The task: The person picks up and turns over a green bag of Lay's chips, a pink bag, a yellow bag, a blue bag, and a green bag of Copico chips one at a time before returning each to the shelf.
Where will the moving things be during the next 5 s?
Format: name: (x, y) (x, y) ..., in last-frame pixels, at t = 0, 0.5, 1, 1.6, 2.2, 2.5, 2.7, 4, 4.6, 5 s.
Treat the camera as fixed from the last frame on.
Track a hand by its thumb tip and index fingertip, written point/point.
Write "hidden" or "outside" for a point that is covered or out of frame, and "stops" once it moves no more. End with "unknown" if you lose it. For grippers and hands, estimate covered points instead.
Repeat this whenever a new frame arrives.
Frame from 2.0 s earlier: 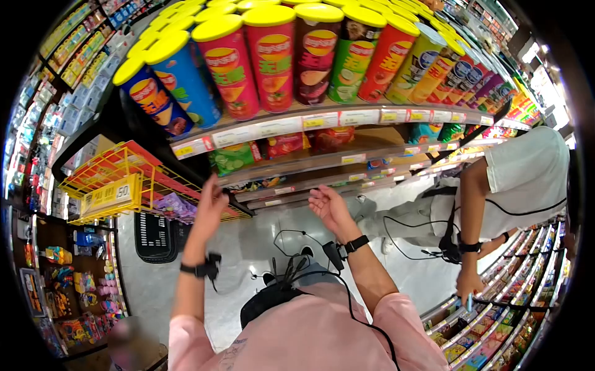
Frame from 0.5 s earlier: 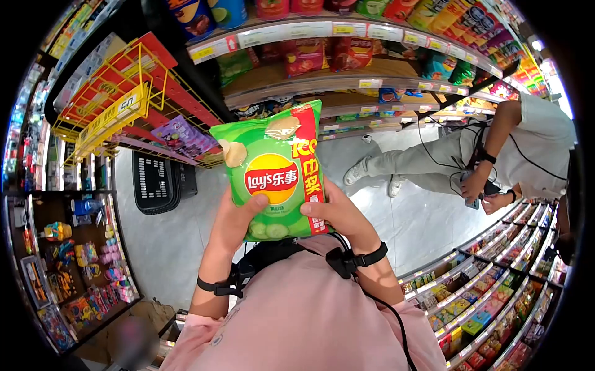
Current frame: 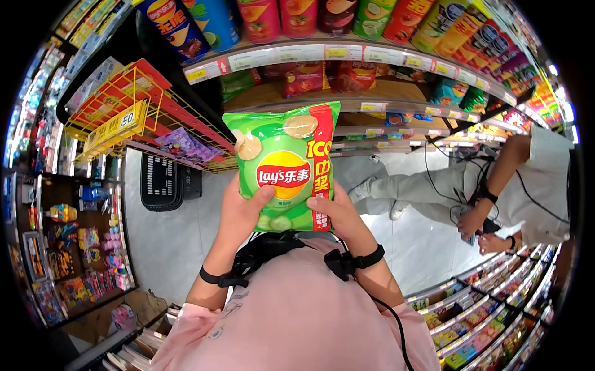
green Lay's chip bag: (284, 169) (244, 157) (256, 133) (254, 136) (255, 138) (261, 138) (262, 139) (264, 159) (263, 154) (265, 152)
left hand: (275, 185)/(267, 163) (237, 176)/(235, 160) (222, 150)/(236, 143) (239, 167)/(232, 144) (242, 167)/(235, 147) (245, 167)/(240, 147) (247, 168)/(242, 148) (206, 167)/(232, 152) (243, 179)/(236, 161) (262, 198)/(249, 164)
right hand: (308, 197)/(306, 170) (318, 159)/(275, 139) (275, 148)/(275, 131) (275, 155)/(277, 137) (283, 159)/(280, 142) (288, 159)/(285, 141) (290, 159)/(286, 142) (286, 168)/(278, 155) (289, 156)/(285, 143) (291, 158)/(287, 143)

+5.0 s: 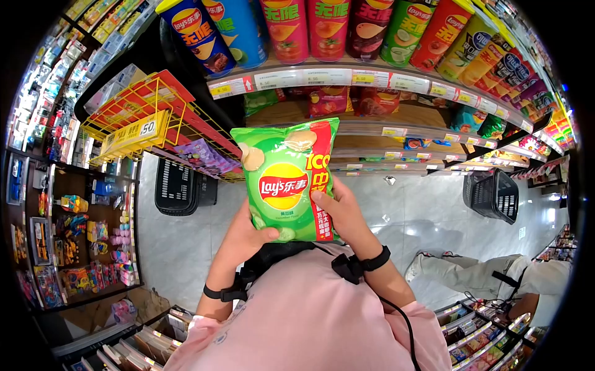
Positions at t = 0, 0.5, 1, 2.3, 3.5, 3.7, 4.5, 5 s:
green Lay's chip bag: (289, 182) (283, 191) (289, 196) (304, 197) (272, 160) (271, 130) (265, 112) (265, 112)
left hand: (283, 227)/(271, 188) (249, 216)/(290, 205) (280, 218)/(290, 205) (286, 213)/(279, 189) (257, 172)/(253, 155) (263, 129)/(257, 121) (259, 123)/(252, 110) (245, 188)/(248, 185)
right hand: (314, 188)/(310, 171) (314, 212)/(296, 175) (322, 215)/(300, 195) (334, 207)/(331, 172) (309, 206)/(313, 183) (323, 203)/(323, 182) (347, 112)/(352, 102) (326, 100)/(330, 91)

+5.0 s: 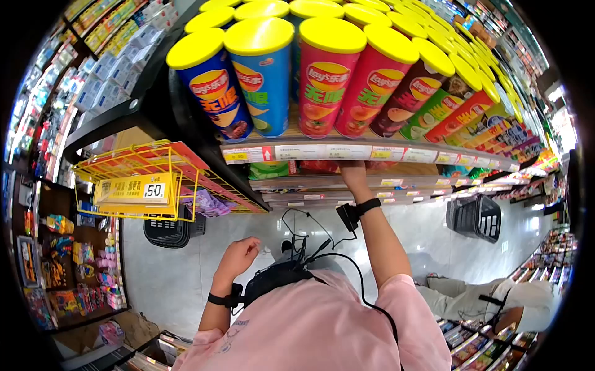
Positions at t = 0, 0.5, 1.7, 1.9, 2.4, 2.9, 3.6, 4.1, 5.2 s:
pink Lay's chip bag: (319, 167) (337, 207) (379, 241) (382, 237) (384, 232) (385, 231) (375, 244) (381, 254) (377, 258)
left hand: (255, 248)/(258, 244) (279, 204)/(288, 202) (389, 262)/(378, 249) (390, 259)/(381, 247) (391, 252)/(381, 240) (398, 251)/(383, 234) (371, 255)/(382, 246) (380, 265)/(376, 249) (375, 261)/(376, 256)
right hand: (334, 159)/(339, 150) (360, 207)/(357, 197) (415, 243)/(399, 227) (414, 240)/(401, 228) (414, 232)/(400, 225) (414, 235)/(401, 227) (414, 267)/(400, 257) (416, 260)/(400, 248) (412, 259)/(398, 239)

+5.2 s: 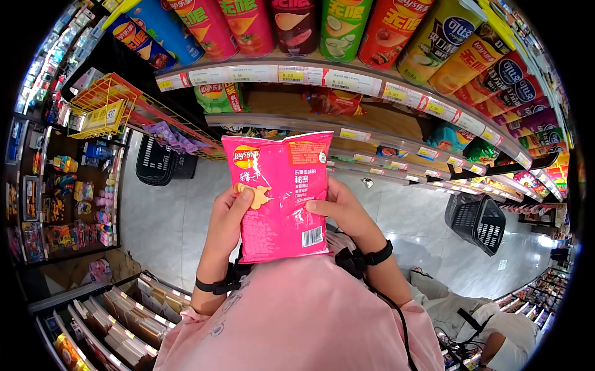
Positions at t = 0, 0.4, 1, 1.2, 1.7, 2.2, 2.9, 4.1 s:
pink Lay's chip bag: (281, 197) (281, 198) (287, 188) (272, 192) (288, 183) (293, 187) (271, 115) (280, 94)
red Lay's chip bag: (334, 102) (334, 102) (334, 102) (334, 102) (334, 102) (334, 102) (334, 102) (344, 121)
left hand: (247, 187)/(261, 187) (248, 189)/(261, 187) (261, 191)/(264, 173) (240, 186)/(262, 172) (230, 180)/(268, 178) (264, 200)/(266, 178) (259, 102)/(260, 99) (270, 127)/(262, 118)
right hand: (308, 203)/(301, 174) (310, 205)/(302, 179) (310, 204)/(313, 170) (334, 188)/(312, 155) (316, 199)/(307, 168) (305, 195)/(307, 166) (351, 172)/(343, 164) (365, 117)/(363, 116)

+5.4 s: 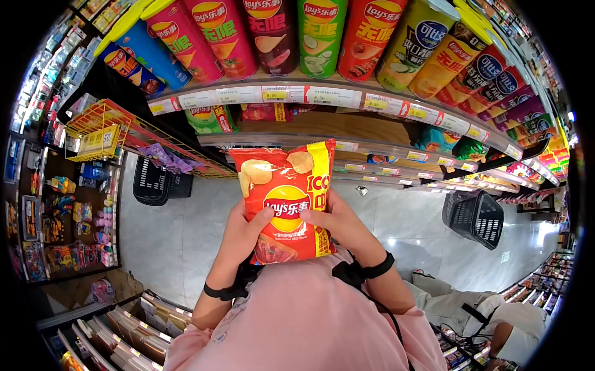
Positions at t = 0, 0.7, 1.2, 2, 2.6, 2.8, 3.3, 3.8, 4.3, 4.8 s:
red Lay's chip bag: (286, 202) (290, 206) (291, 208) (303, 235) (288, 212) (286, 216) (288, 218) (285, 216) (284, 210) (282, 210)
left hand: (271, 207)/(271, 195) (271, 203)/(272, 192) (271, 210)/(272, 196) (288, 228)/(301, 211) (261, 216)/(265, 194) (256, 222)/(264, 200) (259, 221)/(269, 203) (259, 220)/(261, 201) (273, 222)/(256, 192) (275, 217)/(260, 194)
right hand: (302, 210)/(301, 187) (306, 213)/(306, 189) (305, 216)/(307, 193) (324, 227)/(300, 195) (315, 205)/(314, 174) (309, 214)/(307, 186) (311, 214)/(309, 185) (303, 215)/(310, 185) (300, 210)/(307, 181) (299, 214)/(304, 181)

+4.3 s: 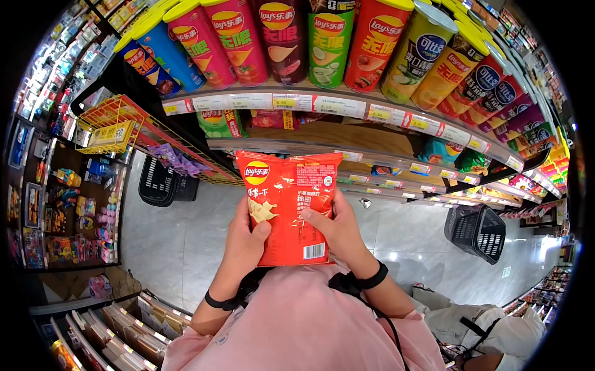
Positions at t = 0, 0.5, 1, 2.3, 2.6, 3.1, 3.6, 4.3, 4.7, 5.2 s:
red Lay's chip bag: (288, 209) (287, 209) (282, 237) (301, 211) (292, 199) (313, 134) (316, 130) hidden hidden (326, 125)
left hand: (277, 220)/(262, 193) (280, 217)/(266, 195) (283, 223)/(289, 200) (282, 210)/(283, 191) (278, 200)/(283, 191) (301, 124)/(304, 119) (309, 114)/(305, 108) (307, 129)/(302, 126) (320, 127)/(318, 123) (349, 146)/(348, 147)
right hand: (304, 210)/(311, 184) (303, 214)/(309, 184) (307, 230)/(291, 207) (323, 206)/(318, 190) (337, 206)/(335, 190) (342, 205)/(334, 198) (395, 194)/(387, 186) (371, 130)/(373, 121) (373, 130)/(374, 123) (422, 164)/(419, 166)

